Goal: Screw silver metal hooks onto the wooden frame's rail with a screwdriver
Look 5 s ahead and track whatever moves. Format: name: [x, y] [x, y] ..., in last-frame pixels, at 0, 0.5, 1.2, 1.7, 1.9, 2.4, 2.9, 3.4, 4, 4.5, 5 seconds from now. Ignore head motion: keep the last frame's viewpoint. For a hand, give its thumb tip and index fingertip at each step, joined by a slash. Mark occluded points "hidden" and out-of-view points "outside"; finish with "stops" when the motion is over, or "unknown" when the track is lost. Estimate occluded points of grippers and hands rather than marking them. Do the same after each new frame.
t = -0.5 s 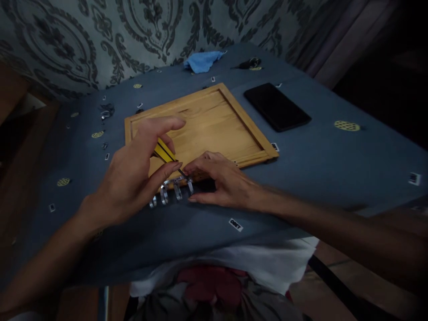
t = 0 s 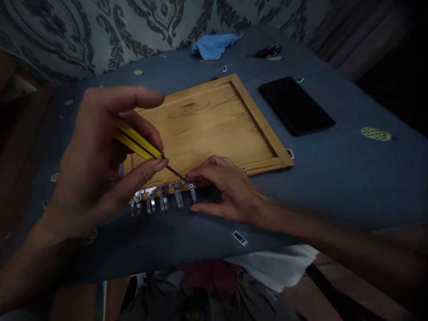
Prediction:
yellow and black screwdriver: [148, 151] [152, 154] [170, 163] [173, 163] [168, 162] [174, 161] [171, 158] [171, 159] [172, 159] [173, 160] hidden
left hand: [179, 177]/[173, 87] [172, 168]/[172, 110] [180, 181]/[196, 124] [196, 172]/[181, 110] [190, 173]/[191, 128] [191, 179]/[190, 116] [183, 172]/[189, 128] [181, 169]/[180, 137] [179, 169]/[183, 131] [181, 173]/[187, 128] unknown

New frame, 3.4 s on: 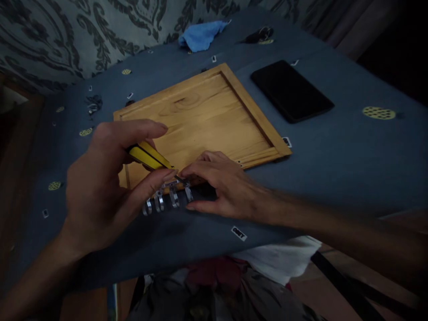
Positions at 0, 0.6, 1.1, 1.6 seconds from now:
left hand: [167, 169]/[162, 136] [164, 170]/[160, 129] [168, 173]/[164, 126] unknown

